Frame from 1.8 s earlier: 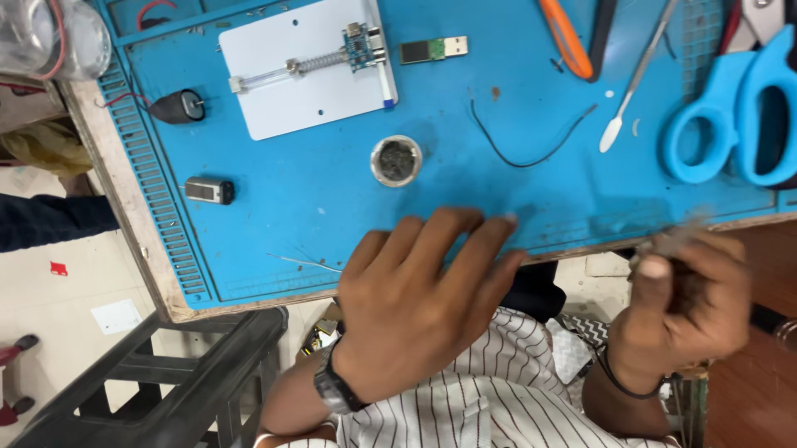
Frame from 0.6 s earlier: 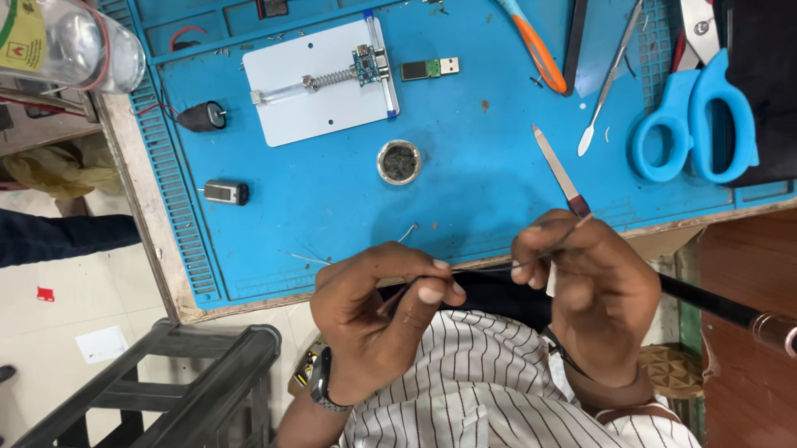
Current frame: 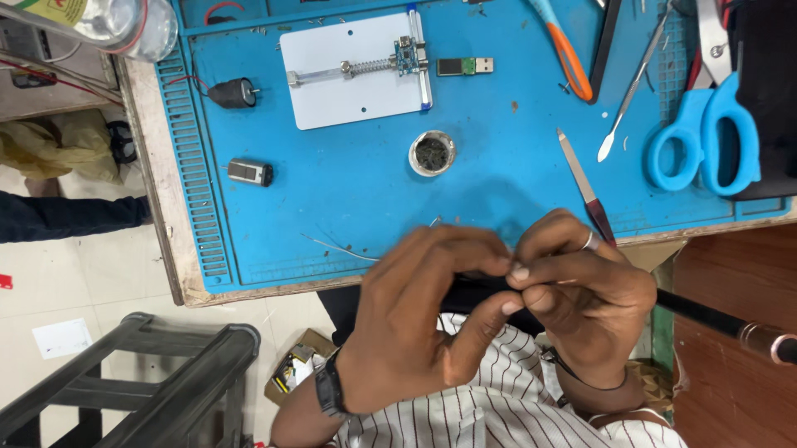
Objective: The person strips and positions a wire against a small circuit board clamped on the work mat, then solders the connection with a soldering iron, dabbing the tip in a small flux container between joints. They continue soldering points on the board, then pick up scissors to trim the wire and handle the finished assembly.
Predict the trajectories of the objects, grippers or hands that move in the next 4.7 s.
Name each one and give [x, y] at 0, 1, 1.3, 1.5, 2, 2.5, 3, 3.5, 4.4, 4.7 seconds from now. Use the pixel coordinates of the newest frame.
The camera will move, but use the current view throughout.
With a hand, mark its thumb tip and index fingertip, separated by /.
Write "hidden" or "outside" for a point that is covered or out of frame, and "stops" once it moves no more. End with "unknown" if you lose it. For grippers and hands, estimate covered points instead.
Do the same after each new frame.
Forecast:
thin black wire: [513, 268] [449, 258] [441, 260] [451, 273] [451, 300] [448, 305] [449, 317] [425, 315] [429, 324] [456, 268]
large blue-handled scissors: [710, 100] [702, 100] [665, 311] [551, 301] [507, 304] [500, 305] [504, 309] [637, 249] [677, 97] [677, 97]
left hand: [518, 294]/[493, 266] [470, 246]/[461, 236] [464, 248]/[455, 232] [477, 259]/[472, 239] [481, 273]/[478, 252] [478, 276]/[477, 259] [484, 285]/[483, 269] [462, 281]/[456, 270] [447, 274]/[444, 255] [449, 280]/[443, 268]
right hand: [527, 295]/[522, 275] [694, 156]/[707, 140] [665, 284]/[618, 270] [544, 301]/[512, 307] [525, 390]/[487, 309] [514, 391]/[488, 322] [508, 387]/[496, 322] [577, 288]/[621, 273] [652, 175]/[656, 165] [477, 266]/[470, 249]

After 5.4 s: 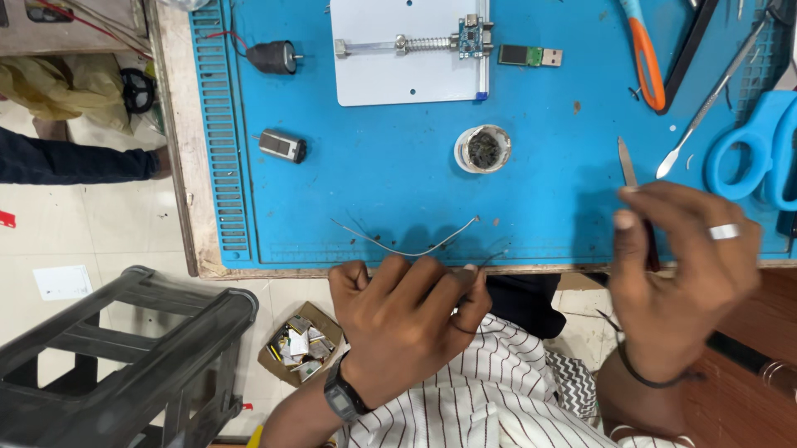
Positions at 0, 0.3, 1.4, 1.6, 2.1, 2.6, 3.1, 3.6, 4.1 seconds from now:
thin black wire: [478, 268] [475, 260] [477, 253] stops
metal nail file with maroon handle: [633, 189] [634, 199] [584, 265] [563, 258] [539, 253] stops
left hand: [476, 272]/[457, 292] [473, 264]/[448, 290] [477, 261]/[451, 285] [479, 260]/[452, 284] [482, 260]/[452, 281] stops
right hand: [616, 208]/[617, 203] [634, 233]/[649, 220] [573, 270]/[590, 252] [557, 262]/[567, 247] [540, 266]/[544, 250] [547, 263]/[549, 247] stops

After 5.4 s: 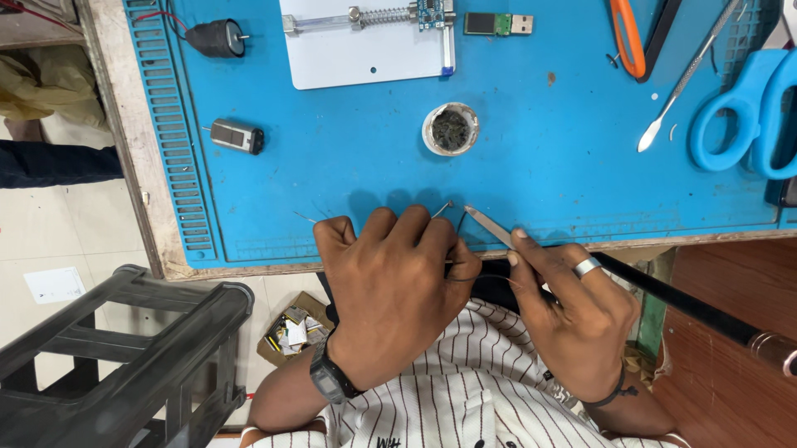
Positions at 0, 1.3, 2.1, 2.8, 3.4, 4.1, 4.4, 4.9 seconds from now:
metal nail file with maroon handle: [513, 243] [543, 243] [548, 244] [527, 244] [526, 219] [512, 180] stops
left hand: [457, 240]/[433, 259] [466, 245]/[439, 252] [471, 275]/[447, 249] [460, 246]/[444, 252] [449, 250]/[434, 262] stops
right hand: [518, 259]/[520, 230] [543, 250]/[552, 235] [549, 247]/[559, 234] [528, 248]/[538, 237] [544, 229]/[538, 212] [551, 175]/[516, 170] stops

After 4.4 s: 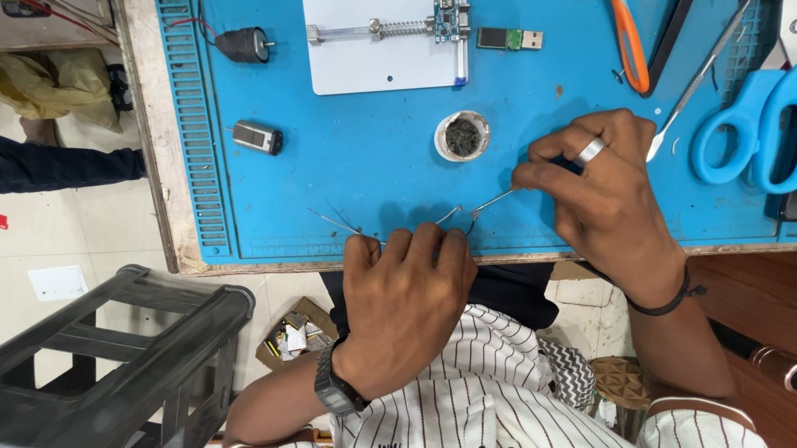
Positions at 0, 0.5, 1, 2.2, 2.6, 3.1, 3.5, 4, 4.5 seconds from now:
metal nail file with maroon handle: [518, 188] [521, 188] [518, 193] [536, 209] [532, 209] [531, 208] [535, 212] [544, 211] [534, 226]
right hand: [557, 183]/[520, 180] [559, 183]/[522, 182] [564, 184]/[521, 182] [568, 201]/[542, 198] [569, 204]/[540, 198] [570, 212]/[538, 201] [568, 222]/[536, 212] [575, 216]/[555, 213] [556, 235]/[544, 223]

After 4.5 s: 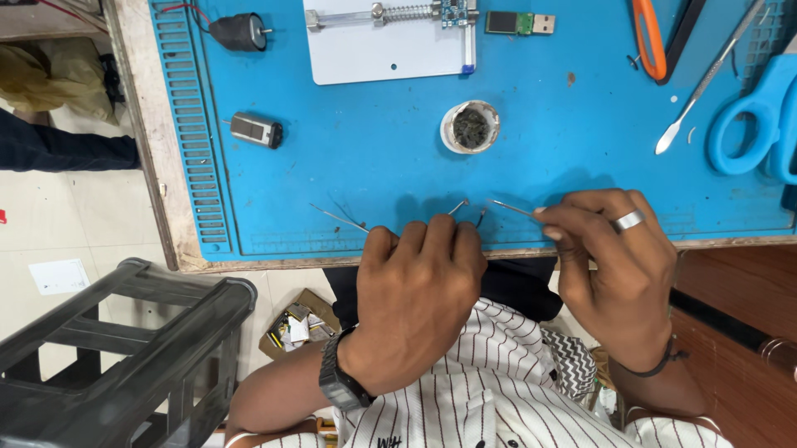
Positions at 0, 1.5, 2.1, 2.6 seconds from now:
metal nail file with maroon handle: [538, 217] [523, 248] stops
right hand: [561, 226]/[549, 214] [528, 261]/[531, 249] [528, 265]/[526, 254] [537, 274]/[529, 254]

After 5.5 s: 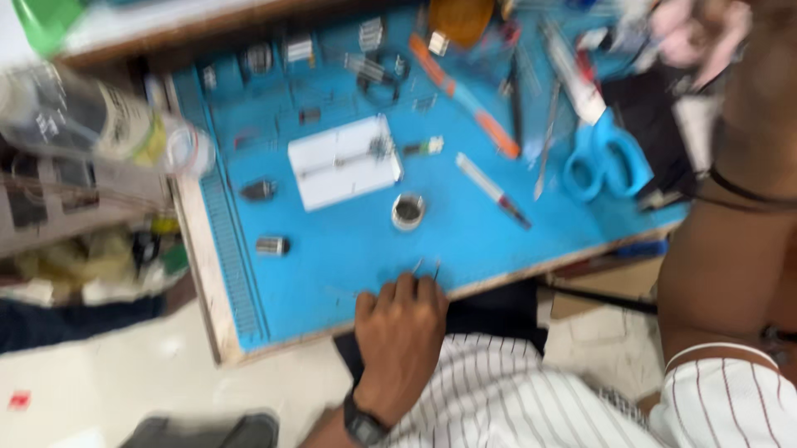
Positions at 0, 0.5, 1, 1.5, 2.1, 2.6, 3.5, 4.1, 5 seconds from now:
black soldering iron: hidden [578, 222] [560, 227] [554, 231] [554, 233] [554, 230] [553, 232] stops
left hand: [432, 288]/[423, 305] [430, 290]/[424, 315] [427, 296]/[426, 320] [428, 298]/[425, 324] [432, 296]/[427, 325] [431, 297]/[427, 321] [432, 298]/[428, 320] [436, 296]/[429, 320] [434, 300]/[427, 326]

